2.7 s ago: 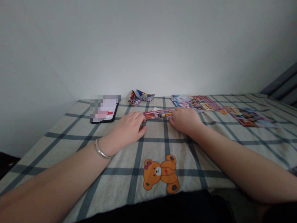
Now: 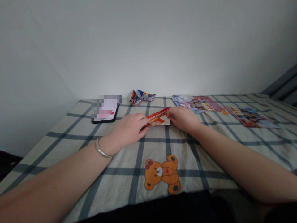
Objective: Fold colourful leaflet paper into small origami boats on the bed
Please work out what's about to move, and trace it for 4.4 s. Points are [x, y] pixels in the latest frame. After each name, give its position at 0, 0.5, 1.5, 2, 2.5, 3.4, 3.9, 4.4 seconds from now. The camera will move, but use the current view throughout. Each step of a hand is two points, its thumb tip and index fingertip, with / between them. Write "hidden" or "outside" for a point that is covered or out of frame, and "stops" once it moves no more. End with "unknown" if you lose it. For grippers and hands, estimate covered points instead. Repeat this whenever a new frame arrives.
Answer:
left hand: [148, 127]/[150, 124] [149, 126]/[148, 126] [154, 131]/[153, 131] [152, 129]/[151, 131] [152, 129]/[152, 130] [153, 132]/[153, 131] [153, 132]/[152, 132] [153, 132]/[154, 131]
right hand: [171, 117]/[168, 118] [166, 125]/[161, 122] [158, 129]/[156, 129] [159, 126]/[157, 127] [158, 125]/[158, 127] [160, 126]/[157, 127] [162, 127]/[158, 131] [164, 127]/[161, 130]

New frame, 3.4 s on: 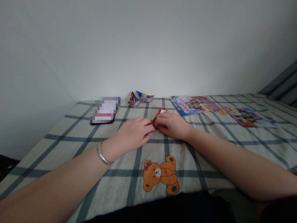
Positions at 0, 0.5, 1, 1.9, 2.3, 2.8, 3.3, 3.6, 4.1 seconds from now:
left hand: [151, 133]/[152, 132] [152, 133]/[150, 133] [151, 133]/[153, 132] [148, 134]/[148, 135] [149, 134]/[151, 132] [150, 134]/[154, 130] [150, 134]/[156, 131] [151, 134]/[159, 127] [151, 134]/[157, 127]
right hand: [158, 127]/[155, 128] [160, 128]/[157, 132] [163, 128]/[159, 131] [163, 128]/[159, 131] [163, 128]/[158, 131] [164, 128]/[160, 130] [162, 125]/[160, 123] [163, 125]/[164, 122] [164, 123]/[165, 118]

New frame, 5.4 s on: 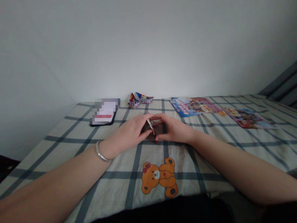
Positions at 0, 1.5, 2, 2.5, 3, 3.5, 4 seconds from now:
folded colourful leaflet paper: [153, 127] [155, 124] [151, 126] [155, 123] [159, 124] [157, 124] [156, 128]
left hand: [150, 131]/[153, 118] [146, 125]/[147, 123] [145, 125]/[144, 124] [147, 130]/[149, 127] [151, 140]/[158, 133] [148, 132]/[154, 125] [146, 128]/[151, 117]
right hand: [156, 141]/[151, 119] [167, 120]/[161, 121] [159, 129]/[157, 129] [162, 124]/[159, 123] [161, 123]/[160, 106] [159, 129]/[151, 115] [159, 134]/[150, 117]

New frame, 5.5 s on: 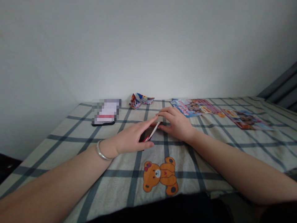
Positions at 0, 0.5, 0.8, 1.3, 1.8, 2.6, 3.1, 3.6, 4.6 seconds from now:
folded colourful leaflet paper: [152, 131] [156, 122] [156, 124] [153, 128] [153, 128] [153, 127] [156, 125] [158, 124] [157, 123]
left hand: [156, 145]/[158, 117] [147, 127]/[152, 124] [147, 127]/[150, 126] [150, 131]/[150, 130] [147, 128]/[148, 128] [149, 126]/[148, 122] [151, 129]/[152, 125] [150, 133]/[152, 134] [149, 140]/[155, 140]
right hand: [159, 126]/[157, 118] [164, 121]/[163, 121] [164, 121]/[159, 120] [162, 129]/[156, 129] [161, 131]/[162, 133] [157, 138]/[153, 132] [157, 134]/[156, 134] [156, 140]/[155, 139] [157, 134]/[158, 135]

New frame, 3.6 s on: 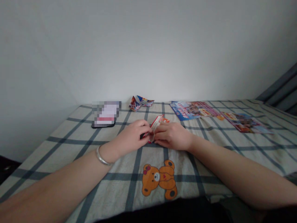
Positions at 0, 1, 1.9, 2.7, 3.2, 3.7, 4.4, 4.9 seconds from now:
left hand: [149, 136]/[152, 137] [148, 142]/[155, 143] [150, 142]/[154, 141] [148, 143]/[152, 143] [148, 142]/[152, 141] [147, 135]/[148, 136] [144, 132]/[151, 125] [144, 133]/[151, 130]
right hand: [155, 143]/[154, 142] [156, 137]/[157, 138] [159, 137]/[158, 139] [166, 135]/[166, 139] [166, 126]/[163, 124] [162, 134]/[158, 132] [164, 138]/[156, 130] [165, 137]/[161, 133]

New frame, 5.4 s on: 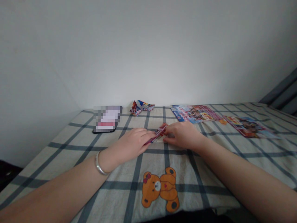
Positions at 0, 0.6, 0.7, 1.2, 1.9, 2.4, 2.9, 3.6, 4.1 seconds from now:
folded colourful leaflet paper: [157, 134] [159, 135] [159, 134] [158, 135] [158, 135] [154, 133] [154, 130] [153, 129] [152, 132]
left hand: [150, 143]/[158, 137] [150, 140]/[156, 134] [149, 140]/[155, 133] [147, 138]/[151, 135] [146, 139]/[151, 135] [145, 135]/[150, 125] [145, 137]/[150, 133] [149, 142]/[152, 144] [149, 148]/[155, 150]
right hand: [165, 139]/[167, 136] [167, 132]/[161, 126] [166, 132]/[161, 126] [166, 133]/[161, 128] [165, 132]/[161, 128] [161, 139]/[158, 128] [166, 132]/[162, 133] [158, 142]/[157, 143] [158, 142]/[158, 144]

